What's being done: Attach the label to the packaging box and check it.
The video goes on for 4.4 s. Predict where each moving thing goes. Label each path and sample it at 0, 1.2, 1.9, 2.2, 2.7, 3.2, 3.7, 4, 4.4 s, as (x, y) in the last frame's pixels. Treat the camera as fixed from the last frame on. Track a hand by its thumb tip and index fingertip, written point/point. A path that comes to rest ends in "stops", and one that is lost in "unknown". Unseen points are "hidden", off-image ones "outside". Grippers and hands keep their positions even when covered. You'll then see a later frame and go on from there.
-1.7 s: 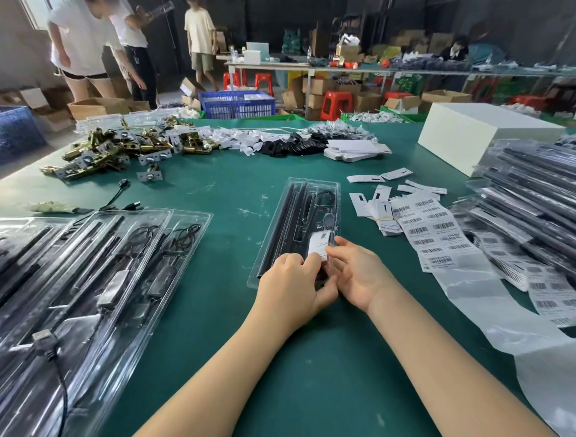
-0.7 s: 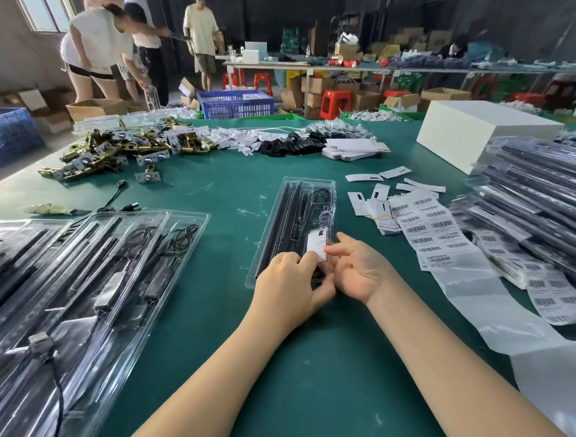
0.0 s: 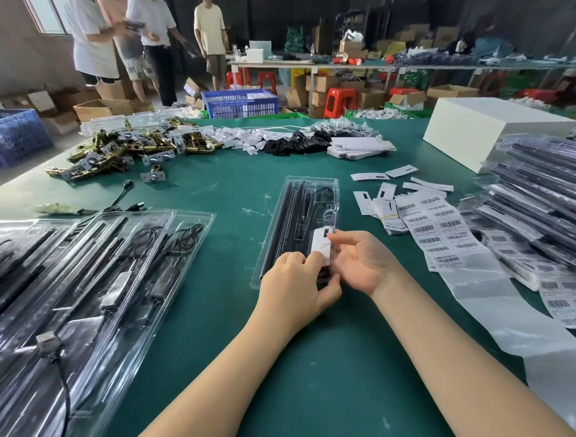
clear blister pack with black rods and white card: (299, 232) (302, 232) (301, 232) (301, 232) (302, 233) (314, 232) (295, 213) (294, 216) (299, 220)
left hand: (337, 275)/(320, 263) (336, 284)/(315, 271) (341, 290)/(315, 269) (340, 289)/(316, 266) (329, 298)/(317, 260) (352, 292)/(337, 266) (295, 242)/(292, 245) (311, 252)/(294, 241) (309, 256)/(296, 242)
right hand: (323, 239)/(320, 228) (330, 255)/(328, 236) (345, 261)/(343, 251) (334, 268)/(339, 258) (336, 255)/(333, 259) (347, 241)/(343, 259) (343, 233)/(340, 221) (342, 236)/(338, 225) (344, 231)/(333, 236)

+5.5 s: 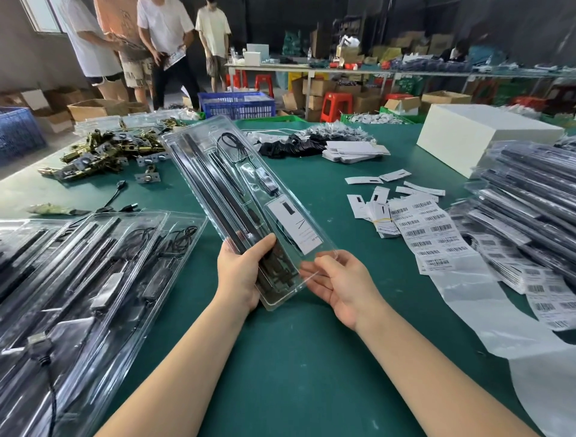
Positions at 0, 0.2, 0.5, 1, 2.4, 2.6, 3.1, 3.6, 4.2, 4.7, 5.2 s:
clear blister pack with black rods and white card: (248, 209) (247, 209) (246, 209) (282, 221) (304, 237) (305, 235) (310, 244) (295, 231) (319, 136) (305, 253) (314, 267)
long white strip of barcode labels: (469, 286) (469, 286) (469, 286) (469, 286) (469, 286) (469, 286) (469, 286) (469, 286) (469, 286) (469, 286) (482, 305)
left hand: (274, 238)/(258, 232) (275, 239)/(259, 232) (274, 237)/(259, 231) (290, 250)/(279, 241) (300, 272)/(293, 257) (300, 274)/(292, 256) (305, 275)/(297, 260) (291, 252)/(290, 247) (250, 228)/(258, 224) (228, 237)/(210, 204) (321, 284)/(309, 249)
right hand: (314, 260)/(317, 254) (313, 262)/(323, 255) (314, 256)/(316, 253) (336, 234)/(334, 236) (344, 229)/(356, 257) (344, 227)/(356, 256) (352, 221)/(350, 252) (326, 238)/(328, 269) (382, 160)/(383, 149) (370, 270)/(353, 256) (423, 252)/(445, 235)

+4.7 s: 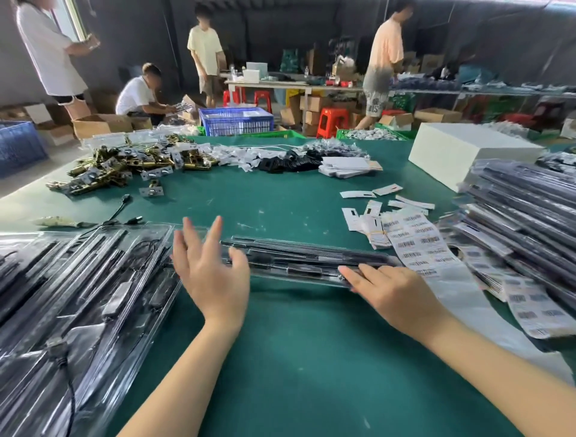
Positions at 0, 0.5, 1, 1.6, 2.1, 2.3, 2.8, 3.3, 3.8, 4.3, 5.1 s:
clear blister pack with black rods and white card: (301, 263) (310, 276) (311, 276) stops
long white strip of barcode labels: (455, 297) (465, 311) (476, 314) (479, 342) (494, 340) (494, 341) (498, 334) (471, 310) (464, 291) stops
small white barcode sticker: hidden hidden (427, 270) (418, 261) (423, 267) (420, 269) (364, 244) (232, 241) (253, 250) (263, 249) (272, 269)
left hand: (230, 248)/(214, 217) (316, 292)/(306, 260) (314, 276)/(306, 264) (425, 265)/(417, 261) (427, 269)/(421, 266) (426, 272)/(413, 271) (354, 243)/(353, 241) (221, 240)/(224, 242) (249, 251)/(247, 253) (274, 269)/(259, 243) (259, 262)/(255, 270)
right hand: (363, 279)/(346, 266) (412, 262)/(433, 246) (431, 281)/(454, 270) (423, 278)/(416, 261) (429, 284)/(425, 259) (425, 283)/(419, 247) (445, 283)/(433, 250) (417, 266)/(439, 239) (262, 245)/(266, 262) (271, 246)/(270, 253) (283, 258)/(282, 267)

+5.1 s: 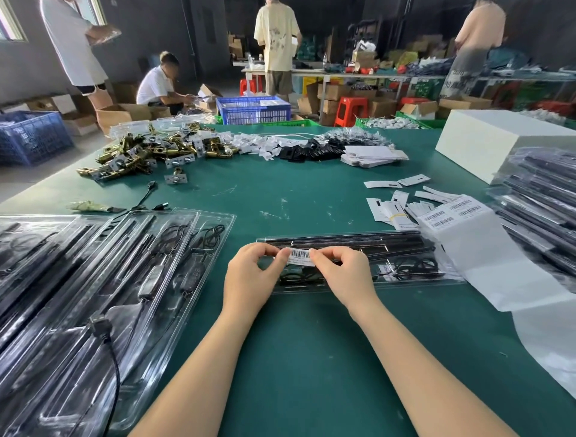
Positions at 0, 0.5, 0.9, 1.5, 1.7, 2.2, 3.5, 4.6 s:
clear blister pack with black rods and white card: (356, 259) (356, 259) (356, 259) (356, 259) (356, 259) (356, 259) (330, 234) hidden
small white barcode sticker: (300, 257) (300, 255) (298, 254) (297, 271) (298, 272) (302, 272) hidden hidden
left hand: (286, 250)/(282, 258) (287, 253)/(285, 260) (285, 253)/(284, 260) (285, 268)/(278, 277) (287, 269)/(280, 278) (286, 267)/(296, 258) (267, 228)/(302, 238) unknown
right hand: (311, 247)/(309, 256) (313, 247)/(315, 249) (310, 249)/(313, 257) (308, 263)/(314, 273) (307, 265)/(313, 274) (323, 266)/(330, 257) (358, 278)/(331, 256) unknown

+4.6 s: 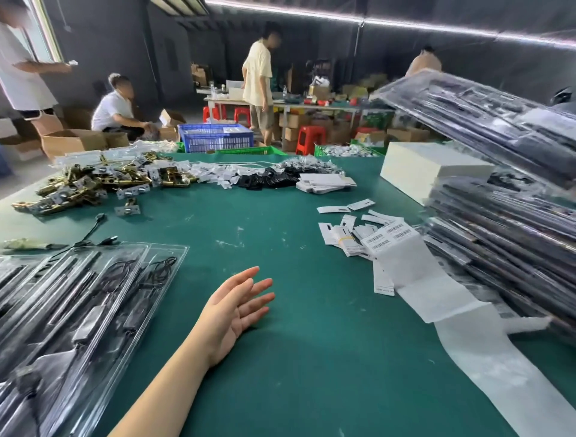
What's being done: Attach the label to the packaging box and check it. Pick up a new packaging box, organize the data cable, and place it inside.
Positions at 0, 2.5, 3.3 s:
clear blister pack with black rods: (65, 329) (168, 202) (315, 208)
black USB cable: hidden (108, 370) (311, 336)

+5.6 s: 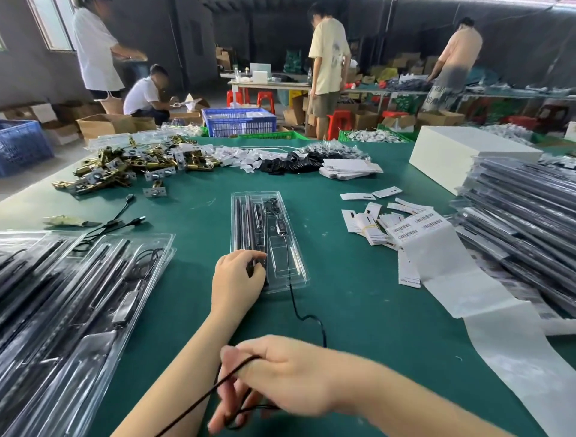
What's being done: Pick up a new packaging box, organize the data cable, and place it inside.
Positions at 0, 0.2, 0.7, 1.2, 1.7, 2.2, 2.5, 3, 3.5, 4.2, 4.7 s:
black USB cable: (256, 365) (311, 271) (367, 248) (370, 276) (355, 282) (344, 283) (341, 278) (335, 269) (338, 278) (317, 265) (308, 265)
left hand: (255, 265)/(264, 256) (259, 267)/(268, 259) (251, 237)/(227, 222) (358, 246)/(351, 227) (357, 256)/(354, 250) (344, 248)/(352, 250) (333, 241)/(337, 241) (313, 239)/(316, 227) (335, 243)/(348, 267) (316, 232)/(315, 251) (298, 244)/(300, 259)
right hand: (218, 355)/(219, 404) (318, 213)/(319, 247) (367, 206)/(361, 213) (352, 225)/(346, 240) (350, 258)/(337, 248) (339, 259)/(340, 250) (352, 253)/(346, 246) (358, 254)/(354, 249) (341, 244)/(335, 237) (347, 238)/(340, 230) (335, 243)/(330, 236)

